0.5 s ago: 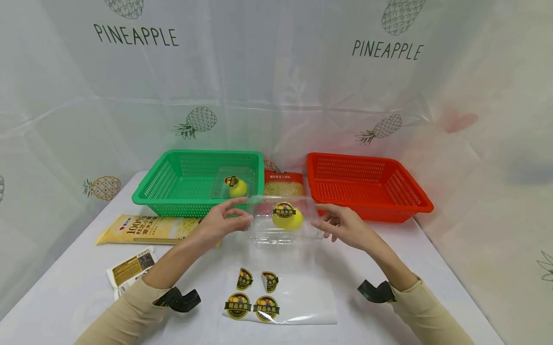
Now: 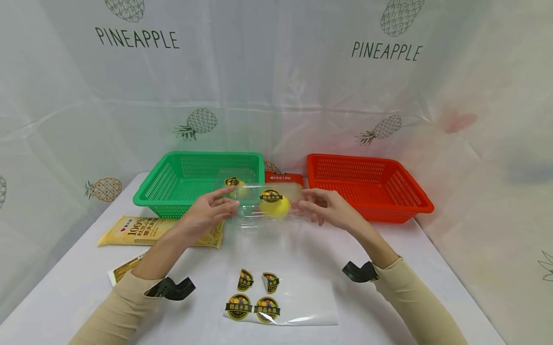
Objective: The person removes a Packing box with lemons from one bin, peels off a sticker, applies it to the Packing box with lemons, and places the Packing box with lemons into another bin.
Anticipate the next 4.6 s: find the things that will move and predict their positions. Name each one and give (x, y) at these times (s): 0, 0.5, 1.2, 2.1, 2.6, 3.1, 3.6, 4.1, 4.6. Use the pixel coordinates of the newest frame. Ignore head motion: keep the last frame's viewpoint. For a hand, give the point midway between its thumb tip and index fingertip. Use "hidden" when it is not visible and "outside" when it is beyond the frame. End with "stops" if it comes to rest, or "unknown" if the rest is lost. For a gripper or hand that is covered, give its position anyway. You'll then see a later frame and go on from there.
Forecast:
clear plastic box with lemon and sticker: (269, 206) (254, 194) (226, 187) (200, 178) (189, 175) (188, 174) (191, 175) stops
left hand: (236, 196) (217, 185) (187, 175) (164, 173) (159, 171) (160, 169) (164, 174) (165, 176) (168, 181)
right hand: (302, 202) (284, 186) (251, 170) (230, 156) (206, 170) (200, 169) (203, 173) (201, 178) (203, 183)

